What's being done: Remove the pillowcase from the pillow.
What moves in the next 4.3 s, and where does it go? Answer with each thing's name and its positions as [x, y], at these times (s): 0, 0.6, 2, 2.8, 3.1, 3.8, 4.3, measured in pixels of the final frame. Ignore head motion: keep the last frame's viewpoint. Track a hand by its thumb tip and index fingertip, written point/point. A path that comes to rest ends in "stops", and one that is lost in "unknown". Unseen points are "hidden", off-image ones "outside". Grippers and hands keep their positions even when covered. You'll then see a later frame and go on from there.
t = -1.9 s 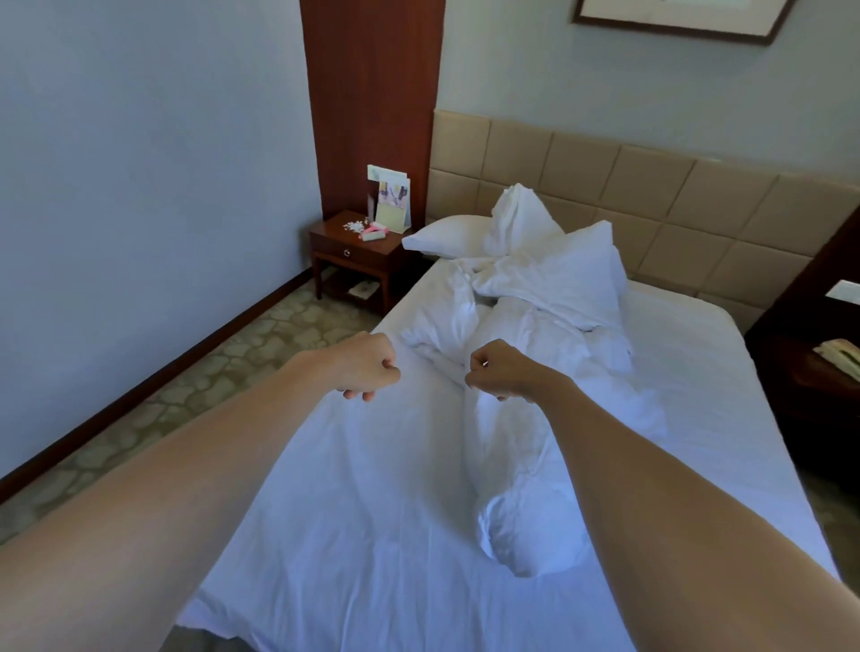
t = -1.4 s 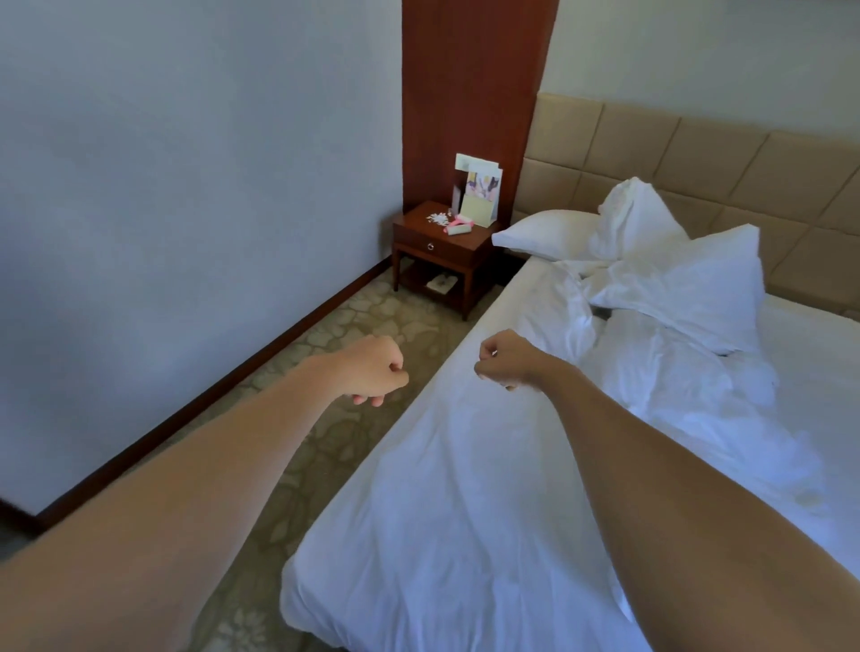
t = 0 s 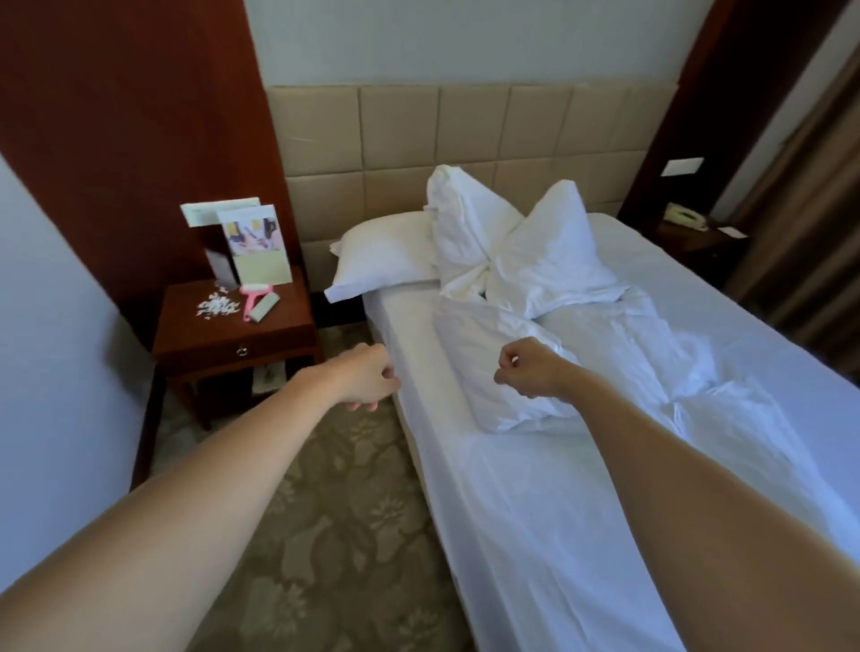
white duvet: [611, 356] [611, 356] [467, 213] [474, 239] [473, 216] [467, 212] [458, 177]
white pillow: [387, 253] [387, 253] [387, 253] [403, 259] [417, 228] [419, 177] [419, 177]
left hand: [398, 376]/[379, 394] [411, 217]/[401, 227] [410, 181]/[404, 184] [442, 226]/[435, 227] [452, 195]/[450, 198] [471, 183]/[473, 188] [482, 109]/[477, 106]
right hand: [501, 378]/[517, 373] [474, 232]/[481, 226] [430, 192]/[446, 191] [470, 219]/[471, 218] [493, 184]/[494, 183] [473, 170]/[495, 170] [471, 152]/[461, 157]

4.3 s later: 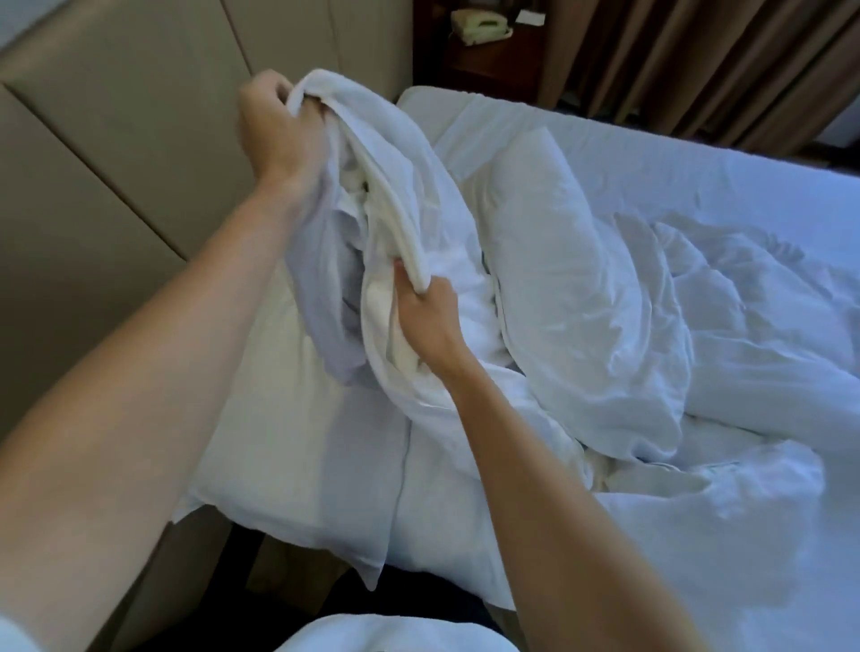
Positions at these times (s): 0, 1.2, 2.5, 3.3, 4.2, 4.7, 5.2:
white duvet: [450, 363] [357, 439] [340, 484] [389, 436] [522, 454] [634, 509] outside
left hand: [307, 106]/[299, 112] [121, 408]/[123, 366] [172, 484]/[150, 450] [283, 422]/[288, 417] [566, 538]/[552, 493] [710, 596]/[703, 602] outside
right hand: [402, 265]/[406, 306] [289, 351]/[326, 370] [281, 339]/[277, 316] [398, 415]/[400, 425] [639, 514]/[617, 489] [751, 622]/[806, 623] outside

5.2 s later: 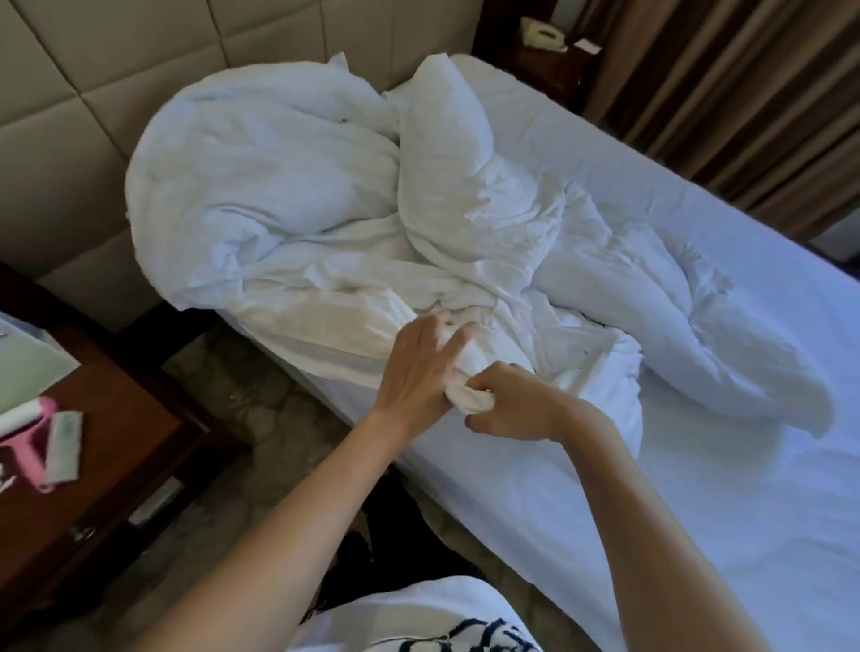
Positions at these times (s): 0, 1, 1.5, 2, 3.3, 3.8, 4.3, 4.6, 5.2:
white duvet: [430, 289] [524, 380] [520, 457] [515, 398] [566, 462] [566, 483] [542, 521] [557, 557] [676, 519]
left hand: [459, 376]/[462, 344] [505, 518]/[500, 536] [480, 633]/[488, 645] [486, 594]/[487, 584] [533, 577]/[530, 582] [516, 606]/[511, 585] outside outside [678, 638]/[637, 616]
right hand: [473, 422]/[483, 417] [598, 560]/[593, 536] outside/[583, 617] [544, 508]/[567, 452] outside/[639, 590] [608, 639]/[598, 615] outside outside [688, 629]/[656, 595]

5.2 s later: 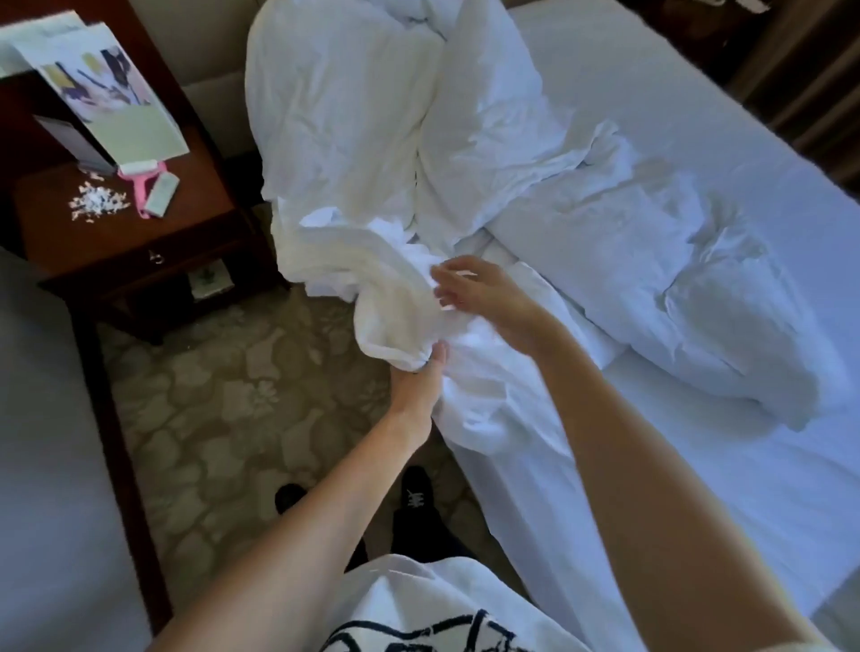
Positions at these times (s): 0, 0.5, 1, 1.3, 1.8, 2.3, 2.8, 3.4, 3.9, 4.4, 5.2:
white duvet: [484, 255] [544, 322] [651, 441] [679, 422] [804, 514] outside outside outside outside outside outside
left hand: [447, 340]/[435, 336] [461, 397]/[466, 383] [686, 598]/[681, 562] [635, 588]/[630, 570] outside outside outside outside outside outside outside
right hand: [423, 276]/[430, 280] [559, 462]/[568, 441] [648, 612]/[649, 566] [721, 509]/[722, 512] [794, 539]/[800, 561] outside outside/[772, 643] outside outside outside outside

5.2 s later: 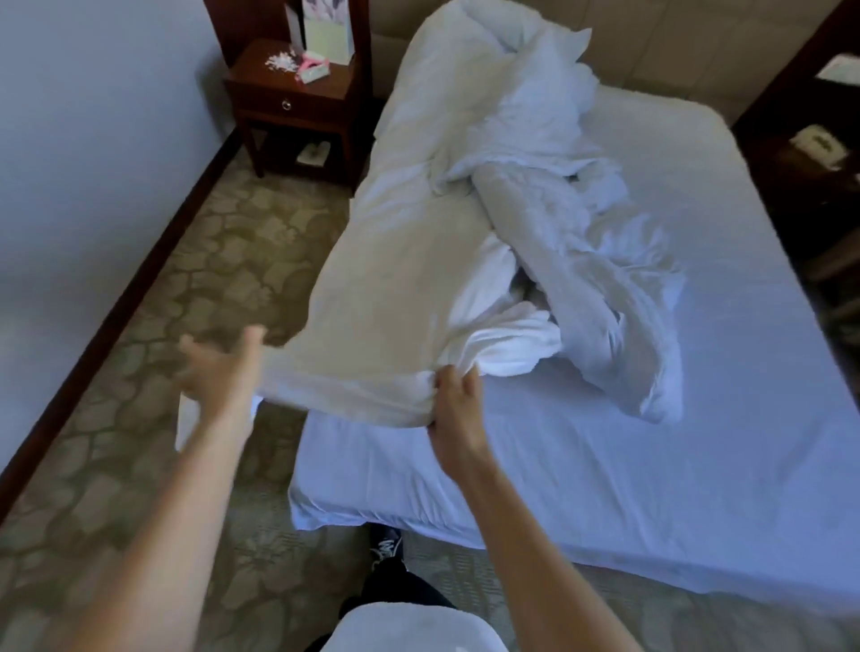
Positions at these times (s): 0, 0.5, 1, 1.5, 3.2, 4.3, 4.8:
white duvet: [470, 255] [506, 280] [548, 251] [549, 242] [713, 291] outside outside
left hand: [265, 320]/[238, 337] [489, 389]/[495, 362] [490, 322]/[488, 324] [457, 321]/[465, 320] [709, 374]/[693, 374] outside outside
right hand: [435, 372]/[432, 349] [454, 408]/[444, 402] [525, 346]/[513, 346] [618, 282]/[598, 292] [750, 320]/[738, 305] outside outside

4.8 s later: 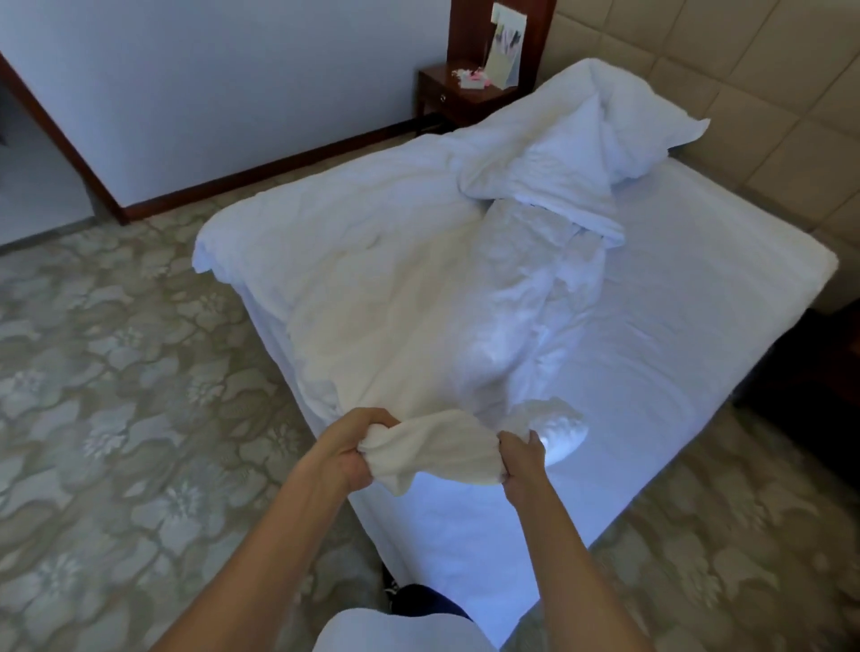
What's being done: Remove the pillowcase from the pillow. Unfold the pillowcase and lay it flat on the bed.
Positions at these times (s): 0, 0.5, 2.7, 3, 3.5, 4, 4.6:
white duvet: [423, 282] [422, 343] [516, 391] [511, 395] [501, 404] [500, 358] [500, 358]
left hand: [396, 437]/[402, 428] [346, 595]/[341, 589] outside outside outside [745, 651]/outside [782, 408]/[780, 413]
right hand: [496, 441]/[513, 426] [476, 640]/[449, 631] outside outside outside [805, 612]/[811, 617] [840, 369]/[837, 372]

